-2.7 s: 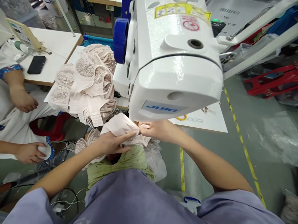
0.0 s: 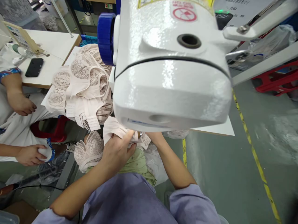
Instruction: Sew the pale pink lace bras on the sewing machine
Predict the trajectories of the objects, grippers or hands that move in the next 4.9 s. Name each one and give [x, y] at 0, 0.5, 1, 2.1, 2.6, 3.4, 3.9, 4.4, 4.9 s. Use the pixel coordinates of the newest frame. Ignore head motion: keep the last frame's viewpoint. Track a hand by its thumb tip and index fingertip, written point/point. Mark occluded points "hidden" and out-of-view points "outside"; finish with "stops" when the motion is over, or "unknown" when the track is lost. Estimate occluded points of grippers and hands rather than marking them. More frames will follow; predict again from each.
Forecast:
pale pink lace bra: [125, 134] [128, 135] [128, 136] [140, 150] [131, 152] [136, 144] [124, 145] [125, 146] [118, 146]
red and yellow scissors: [184, 118] [184, 118] [184, 118] [184, 118] [184, 118] [178, 111] [157, 161] [135, 164] [137, 166]
left hand: [133, 142]/[134, 129] [135, 144]/[135, 127] [134, 145]/[135, 127] [131, 169]/[139, 157] [127, 151]/[125, 159] [123, 145]/[120, 150] [117, 146]/[118, 154] [118, 150]/[120, 156] [112, 146]/[114, 152]

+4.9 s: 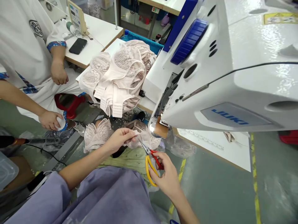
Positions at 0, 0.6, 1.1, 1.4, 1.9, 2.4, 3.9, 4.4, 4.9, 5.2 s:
pale pink lace bra: [141, 135] [138, 136] [140, 136] [138, 138] [147, 149] [150, 133] [149, 127] [149, 126] [151, 128] [150, 129]
red and yellow scissors: [150, 160] [145, 153] [193, 138] [206, 131] stops
left hand: [136, 133]/[134, 140] [133, 134]/[132, 142] [135, 133]/[135, 139] [142, 150]/[140, 156] [142, 152]/[151, 146] [152, 164]/[155, 131] [152, 140]/[158, 128] [152, 140]/[159, 127] [151, 139]/[156, 122] [152, 140]/[156, 121]
right hand: [150, 166]/[152, 156] [146, 157]/[146, 150] [193, 138]/[196, 135] [149, 153]/[145, 145] [161, 144]/[157, 147] [168, 133]/[164, 135] unknown

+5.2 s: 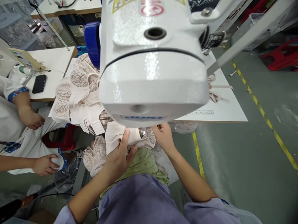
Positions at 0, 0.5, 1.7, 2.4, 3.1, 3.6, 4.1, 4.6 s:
pale pink lace bra: [128, 137] [129, 137] [146, 147] [140, 147] [157, 139] [139, 138] [133, 140] [140, 137]
pale pink lace bra: [62, 100] [62, 100] [62, 100] [62, 100] [62, 100] [66, 106] [56, 123] [129, 172]
left hand: [134, 147]/[128, 129] [137, 148]/[133, 130] [144, 171]/[155, 155] [136, 167]/[134, 158] [128, 148]/[130, 140] [57, 122]/[57, 118] [47, 134]/[50, 132] [101, 169]/[114, 166]
right hand: [150, 121]/[148, 119] [149, 125]/[147, 123] [150, 164]/[152, 165] [148, 160]/[145, 159] [191, 139]/[197, 138] [133, 145]/[136, 134] [121, 156]/[122, 143] [133, 174]/[130, 171]

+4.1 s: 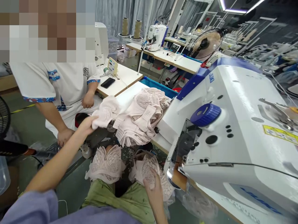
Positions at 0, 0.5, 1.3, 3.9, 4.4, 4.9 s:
pale pink lace bra: [149, 172] [158, 175] [158, 175] [158, 175] [158, 175] hidden
pale pink lace bra: [106, 112] [143, 206] [169, 221] [164, 214] [167, 220] [180, 196]
left hand: [104, 119]/[103, 117] [123, 180]/[132, 186] [159, 209]/[156, 198] [173, 216]/[166, 222] outside [182, 185]/[189, 177]
right hand: [141, 180]/[143, 167] [161, 215]/[151, 206] [179, 212]/[177, 222] [181, 212]/[163, 207] [190, 203]/[176, 200] [213, 192]/[200, 186]

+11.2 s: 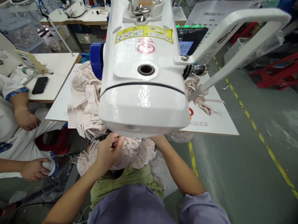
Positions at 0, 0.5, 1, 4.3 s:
pale pink lace bra: [132, 151] [133, 151] [136, 150] [132, 180]
left hand: [121, 138]/[120, 144] [123, 138]/[117, 147] [125, 137]/[119, 144] [117, 169]/[122, 170]

